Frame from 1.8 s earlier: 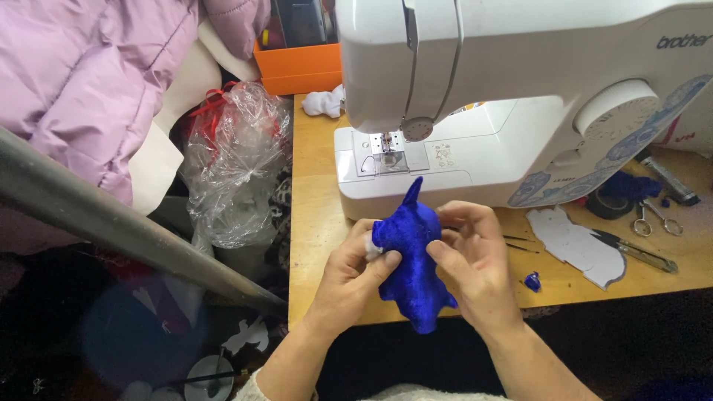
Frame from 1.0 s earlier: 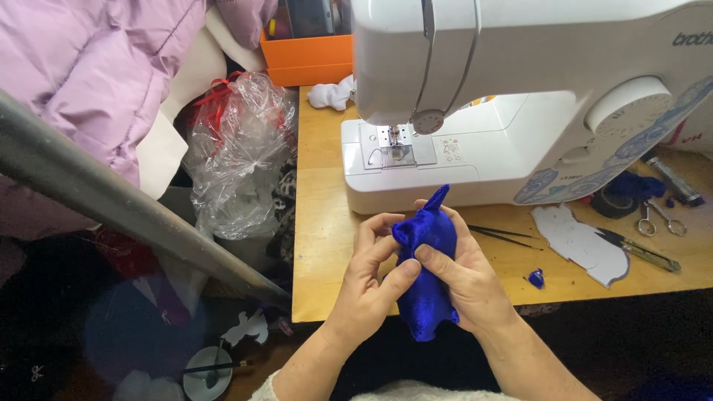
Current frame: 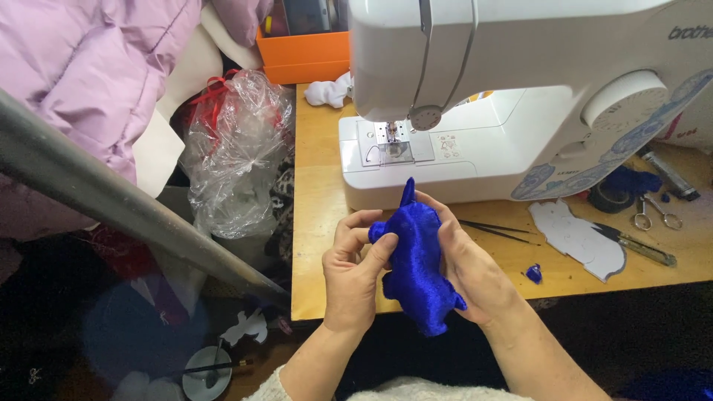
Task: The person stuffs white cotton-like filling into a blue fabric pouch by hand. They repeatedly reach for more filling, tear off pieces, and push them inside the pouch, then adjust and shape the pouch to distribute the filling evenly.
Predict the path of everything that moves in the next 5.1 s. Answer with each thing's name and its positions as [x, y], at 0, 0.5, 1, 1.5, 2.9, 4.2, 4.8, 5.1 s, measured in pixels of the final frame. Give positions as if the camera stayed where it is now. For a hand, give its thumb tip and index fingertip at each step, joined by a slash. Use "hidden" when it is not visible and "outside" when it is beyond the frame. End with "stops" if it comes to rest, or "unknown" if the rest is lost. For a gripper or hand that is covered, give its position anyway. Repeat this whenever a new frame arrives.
blue fabric pouch: [417, 263] [422, 277] [417, 264] [425, 261] [426, 261] [406, 246] [397, 249] [397, 256]
left hand: [391, 237]/[391, 243] [416, 256]/[419, 245] [411, 245]/[407, 216] [413, 246]/[423, 227] [411, 250]/[420, 252] [405, 265]/[391, 240] [408, 272]/[392, 242] [409, 282]/[399, 248]
right hand: [440, 228]/[411, 196] [413, 285]/[407, 208] [425, 245]/[412, 210] [436, 236]/[419, 212] [439, 218]/[410, 196] [451, 223]/[445, 214] [404, 259]/[394, 251] [396, 274]/[407, 267]

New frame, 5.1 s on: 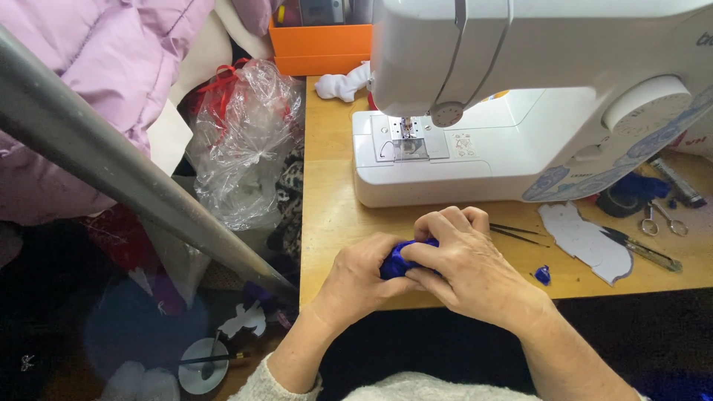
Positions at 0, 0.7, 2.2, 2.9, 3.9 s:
blue fabric pouch: [408, 257] [404, 225] [405, 215] [403, 217] [425, 232]
wad of white filling: hidden hidden hidden [247, 182] [222, 335]
left hand: [419, 283]/[410, 249] [214, 223]/[209, 207] [272, 193]/[263, 199] [262, 181]/[252, 181] [194, 315]/[229, 299]
right hand: [408, 275]/[418, 268] [408, 247]/[406, 247] [407, 237]/[405, 238] [410, 240]/[408, 239] [435, 249]/[425, 244]

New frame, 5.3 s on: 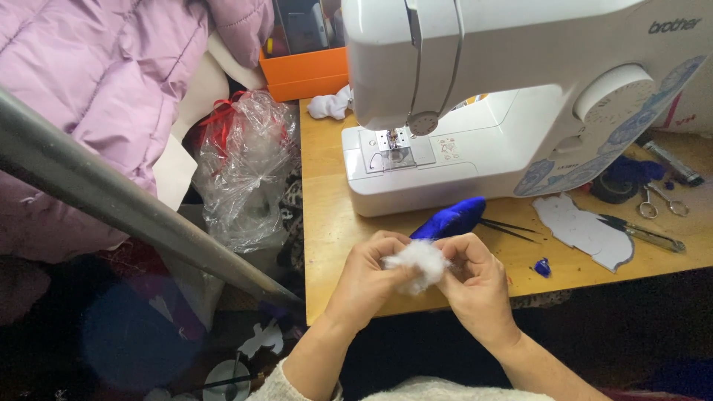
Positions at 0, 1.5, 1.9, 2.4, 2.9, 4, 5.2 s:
blue fabric pouch: [448, 223] [443, 223] [444, 230] [440, 228] [440, 231] [440, 255] [469, 235]
wad of white filling: [418, 265] [432, 240] [428, 241] hidden hidden hidden hidden
left hand: [422, 270]/[415, 266] [424, 247]/[419, 240] [412, 264]/[418, 265] [432, 247]/[429, 242] [417, 259]/[414, 262] [412, 243]/[398, 220] [450, 269]/[461, 226]
right hand: [424, 263]/[438, 261] [442, 255]/[455, 252] [440, 259]/[455, 257] [442, 254]/[455, 250] [438, 257]/[443, 252] [460, 281]/[451, 218] [462, 237]/[441, 227]

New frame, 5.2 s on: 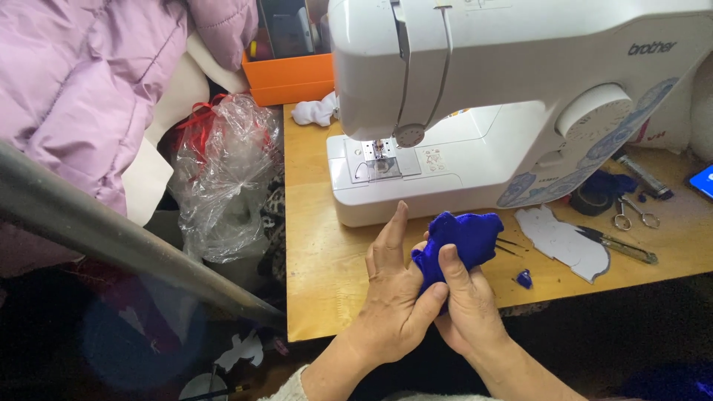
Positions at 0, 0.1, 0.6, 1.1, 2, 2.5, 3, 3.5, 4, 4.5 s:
blue fabric pouch: [457, 247] [453, 255] [460, 250] [470, 255] [471, 255] [479, 248] [488, 257] [472, 253] [480, 258] [464, 251]
left hand: [439, 283]/[449, 238] [429, 279]/[443, 253] [446, 294]/[455, 257] [445, 295]/[459, 265] [471, 286]/[464, 273] [469, 278]/[469, 242] [477, 287]/[470, 279] [465, 269]/[465, 258] [466, 295]/[457, 286] [438, 255]/[440, 234]
right hand: [450, 249]/[428, 238] [458, 251]/[432, 238] [482, 236]/[443, 234] [483, 244]/[453, 241] [501, 225]/[470, 228] [497, 232]/[472, 246] [517, 227]/[480, 219] [501, 228]/[468, 235] [510, 222]/[466, 231] [482, 243]/[460, 222]

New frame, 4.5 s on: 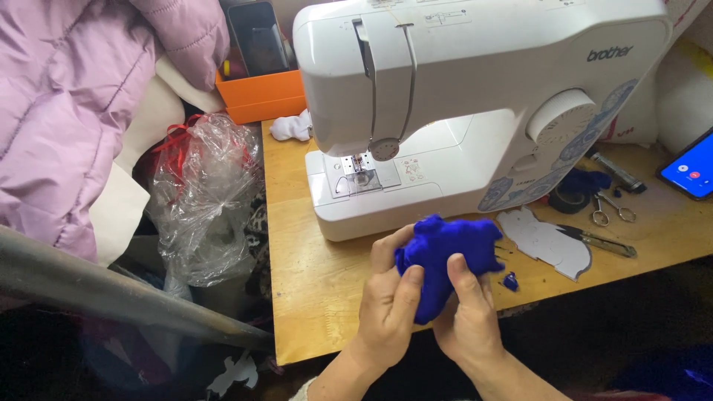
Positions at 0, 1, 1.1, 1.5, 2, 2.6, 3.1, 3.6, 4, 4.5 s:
blue fabric pouch: [444, 262] [448, 264] [445, 259] [426, 254] [418, 285] [392, 274] [383, 271] [410, 284] [412, 265] [411, 275]
left hand: [417, 270]/[419, 247] [441, 302]/[433, 278] [442, 299]/[429, 278] [394, 268]/[380, 249] [411, 276]/[399, 261] [395, 273]/[371, 235] [406, 289]/[368, 250] [407, 302]/[407, 271] [404, 267]/[404, 240] [414, 268]/[403, 258]
right hand: [461, 252]/[441, 232] [480, 224]/[454, 214] [469, 232]/[438, 212] [429, 255]/[421, 226] [429, 260]/[399, 257] [451, 258]/[441, 249] [420, 293]/[410, 272] [447, 297]/[434, 284] [418, 297]/[411, 292] [408, 307]/[400, 285]

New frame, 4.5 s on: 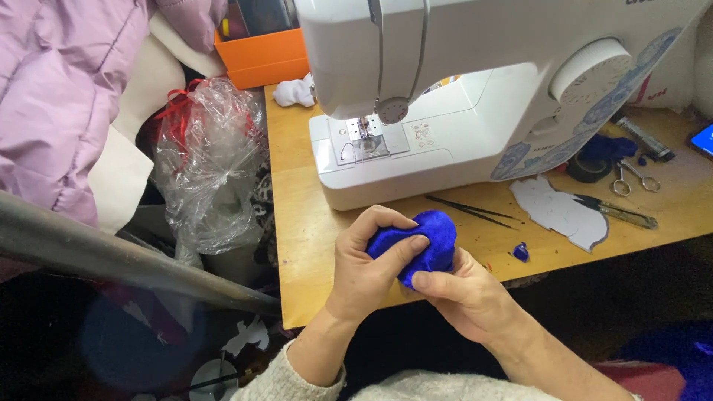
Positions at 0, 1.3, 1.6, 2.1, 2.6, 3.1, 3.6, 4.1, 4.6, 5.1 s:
blue fabric pouch: [419, 246] [430, 251] [428, 254] [432, 249] [424, 236] [423, 242] [408, 244] [414, 248] [408, 253] [413, 270]
left hand: [423, 239]/[411, 229] [437, 233]/[417, 240] [437, 234]/[420, 240] [442, 229]/[429, 231] [426, 206]/[417, 222] [427, 211]/[420, 215] [425, 208]/[418, 213] [415, 209]/[414, 205] [403, 197]/[405, 205] [418, 202]/[419, 209]
right hand: [416, 279]/[408, 256] [417, 316]/[410, 292] [419, 309]/[423, 296] [436, 287]/[425, 278] [435, 273]/[427, 230] [426, 282]/[414, 260] [415, 280]/[405, 272] [417, 283]/[413, 255] [411, 285]/[412, 271] [403, 311]/[415, 301]

